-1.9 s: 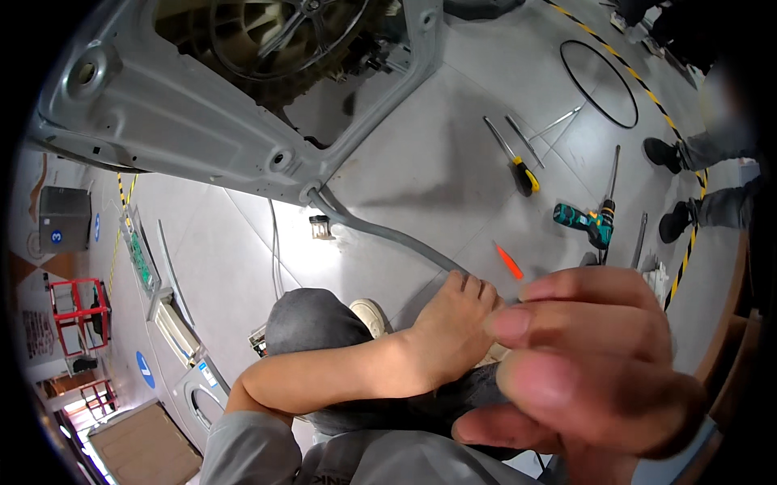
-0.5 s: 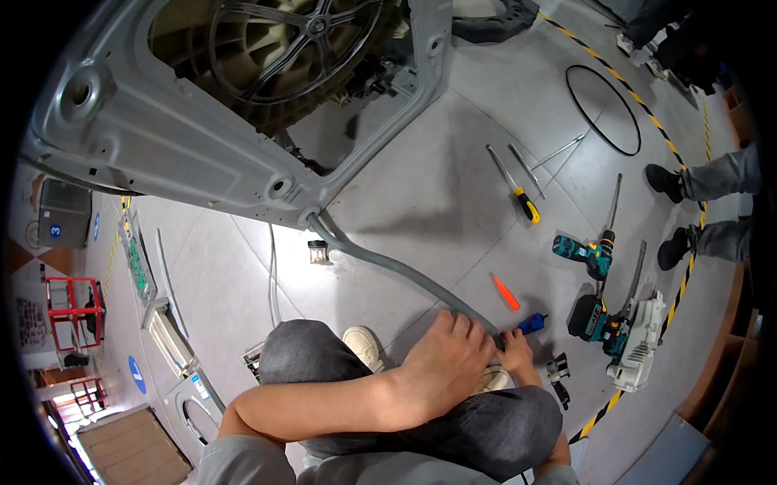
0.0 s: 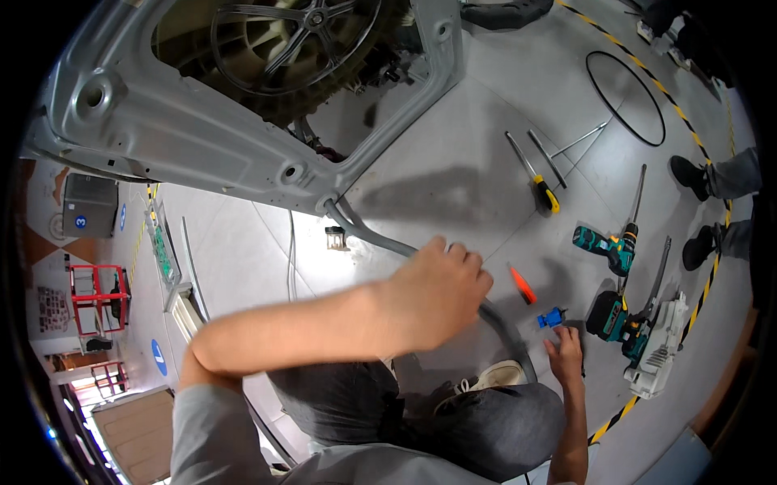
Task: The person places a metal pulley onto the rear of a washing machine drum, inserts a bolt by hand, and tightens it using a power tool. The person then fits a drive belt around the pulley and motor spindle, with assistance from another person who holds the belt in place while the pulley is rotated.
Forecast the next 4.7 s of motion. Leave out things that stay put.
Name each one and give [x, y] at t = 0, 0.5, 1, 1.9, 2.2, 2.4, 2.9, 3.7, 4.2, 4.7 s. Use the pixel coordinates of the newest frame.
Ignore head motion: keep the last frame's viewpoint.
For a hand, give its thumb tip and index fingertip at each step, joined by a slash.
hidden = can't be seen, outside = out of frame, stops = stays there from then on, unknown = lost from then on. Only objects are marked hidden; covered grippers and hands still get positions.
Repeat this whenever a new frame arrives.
black drive belt: [625, 98] [625, 98] [625, 98] [635, 72] [611, 145] [547, 222] [431, 155] [397, 174] [395, 161] [377, 123]
left hand: [471, 316]/[468, 280] [484, 175]/[473, 149] [485, 165]/[469, 144] [486, 172]/[467, 149] [479, 169]/[467, 152] [437, 139]/[448, 163] [336, 177]/[337, 201] [310, 159]/[307, 203] [291, 125]/[303, 168] [289, 112]/[292, 138]
right hand: [548, 344]/[557, 330] [567, 364]/[581, 350] [624, 175]/[635, 171] [665, 85]/[670, 78] [708, 126]/[716, 112] [653, 167]/[653, 142] [506, 66]/[517, 66] [456, 106]/[456, 101] [446, 97]/[451, 94] [471, 72]/[467, 67]

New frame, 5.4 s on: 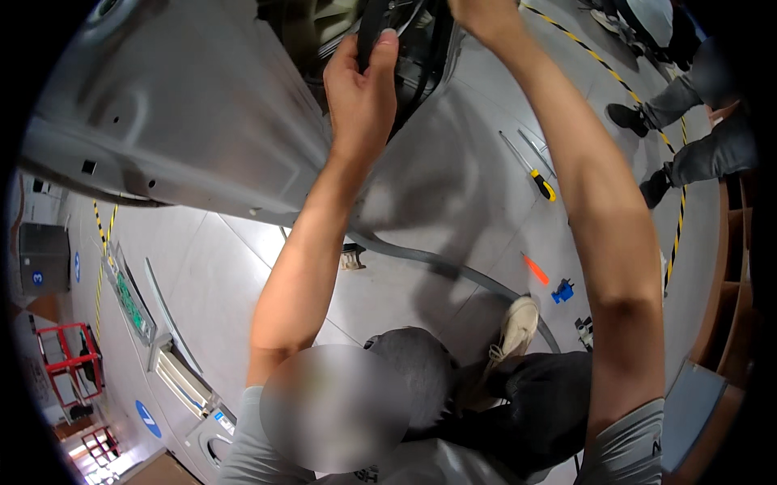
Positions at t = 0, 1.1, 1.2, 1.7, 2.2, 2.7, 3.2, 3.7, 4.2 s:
black drive belt: [403, 55] [394, 30] [388, 22] outside outside outside outside [368, 8] [368, 4]
left hand: [393, 31]/[390, 55] [360, 51]/[348, 68] [352, 38]/[339, 57] [336, 6]/[318, 25] [329, 3]/[306, 19] outside outside outside outside

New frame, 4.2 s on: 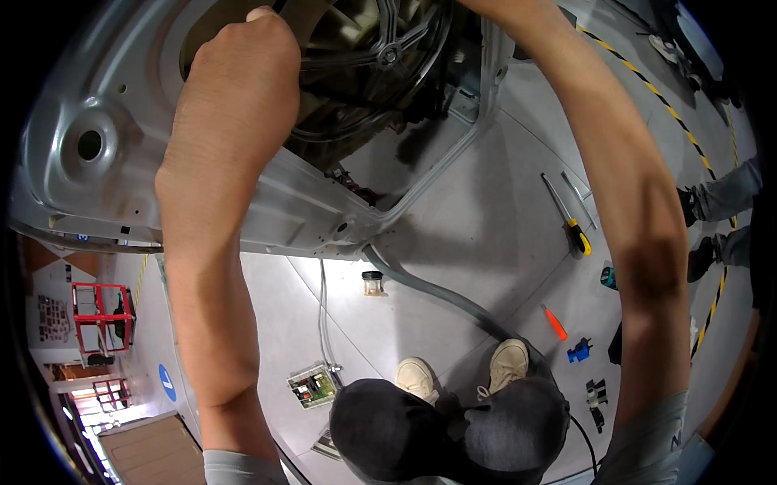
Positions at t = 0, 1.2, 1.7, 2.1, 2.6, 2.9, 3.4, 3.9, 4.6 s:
black drive belt: [370, 61] [373, 25] [376, 40] [376, 39] [363, 44] [359, 46] [364, 35] [380, 36] [377, 42]
left hand: [277, 51]/[260, 45] [261, 33]/[273, 12] [279, 39]/[270, 22] [268, 61]/[248, 52] [281, 61]/[248, 69] [289, 59]/[250, 70] [293, 46]/[258, 47] [284, 21]/outside [287, 24]/outside
right hand: outside outside outside outside [380, 118]/[381, 97] [349, 143]/[352, 120] [354, 153]/[347, 131] [361, 165]/[359, 135] [364, 162]/[364, 125]

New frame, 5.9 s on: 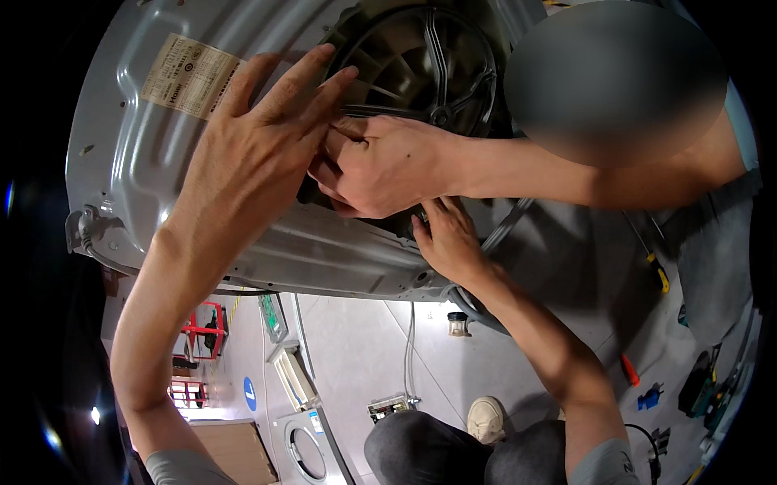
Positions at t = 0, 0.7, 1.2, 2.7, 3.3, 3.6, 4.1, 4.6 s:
black drive belt: [415, 103] [412, 103] [414, 103] [398, 107] [407, 106] [403, 119] [383, 128] [415, 107]
spoked metal pulley: [439, 115] [439, 115] [439, 115] [424, 134] [435, 125] [430, 136] [419, 141] [420, 122]
left hand: [301, 134]/[334, 102] [284, 145]/[330, 103] [284, 156]/[330, 104] [361, 242]/[326, 163] [342, 236]/[332, 154] [352, 242]/[336, 165] [354, 237]/[332, 181] [325, 107]/[347, 52]
right hand: [416, 216]/[414, 187] [415, 218]/[410, 192] [427, 192]/[430, 173] [412, 84]/[411, 62] [405, 68]/[418, 35] [404, 77]/[413, 48] [389, 88]/[396, 60] [401, 81]/[402, 57]

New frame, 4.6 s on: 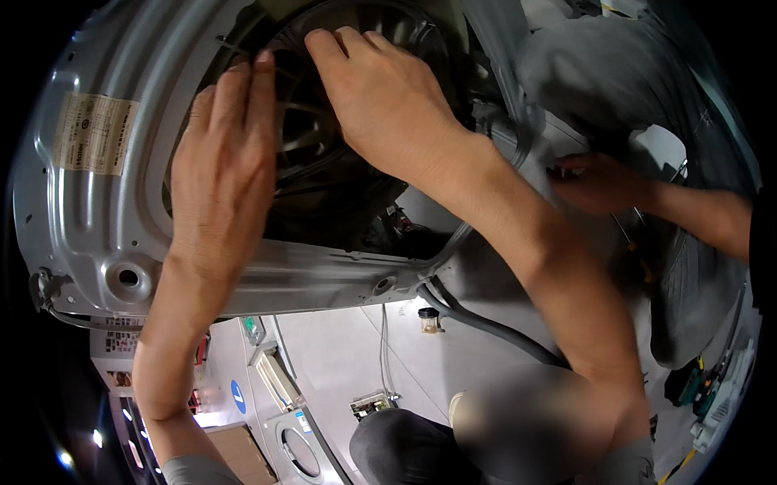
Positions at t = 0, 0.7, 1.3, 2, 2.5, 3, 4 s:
spoked metal pulley: [358, 127] [390, 125] [387, 124] [398, 121] [391, 121] [398, 122] [399, 121]
left hand: [246, 124]/[263, 55] [283, 253]/[272, 185] [342, 259]/[311, 197] [338, 242]/[321, 190] [356, 244]/[342, 193] [341, 237]/[329, 189] [258, 150]/[247, 113]
right hand: [336, 78]/[336, 49] [395, 50]/[412, 68] [380, 53]/[419, 56] [397, 26]/[409, 42] [388, 39]/[401, 28] [393, 21]/[418, 31] [430, 49]/[432, 59]

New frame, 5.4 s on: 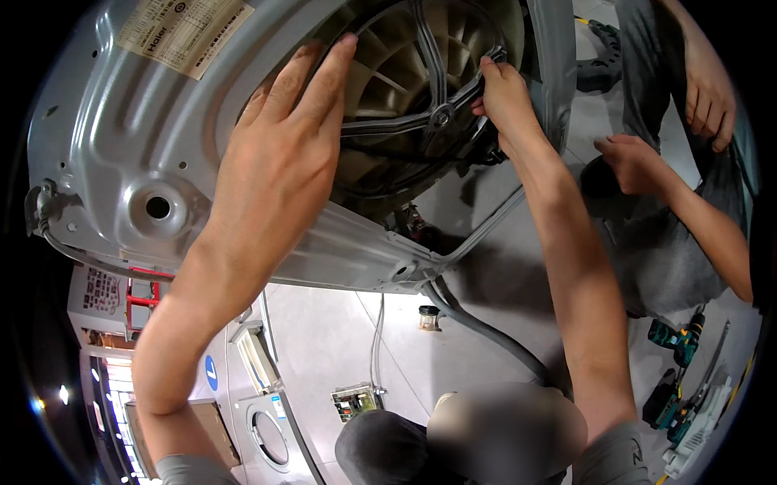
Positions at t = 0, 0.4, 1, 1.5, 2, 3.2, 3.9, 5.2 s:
black drive belt: [415, 85] [412, 83] [412, 85] [407, 89] [398, 90] [414, 95] [424, 98] [420, 90]
left hand: [303, 124]/[340, 64] [329, 188]/[336, 79] [330, 213]/[331, 106] [359, 235]/[329, 151] [365, 229]/[331, 160] [417, 35]/[446, 3] [447, 18]/outside [362, 119]/[360, 81]
right hand: [483, 56]/[474, 75] [486, 56]/[474, 76] [487, 54]/[474, 69] [478, 44]/[480, 63] [469, 35]/[478, 56] [354, 184]/[340, 161] [361, 194]/[347, 172] [355, 186]/[350, 155]

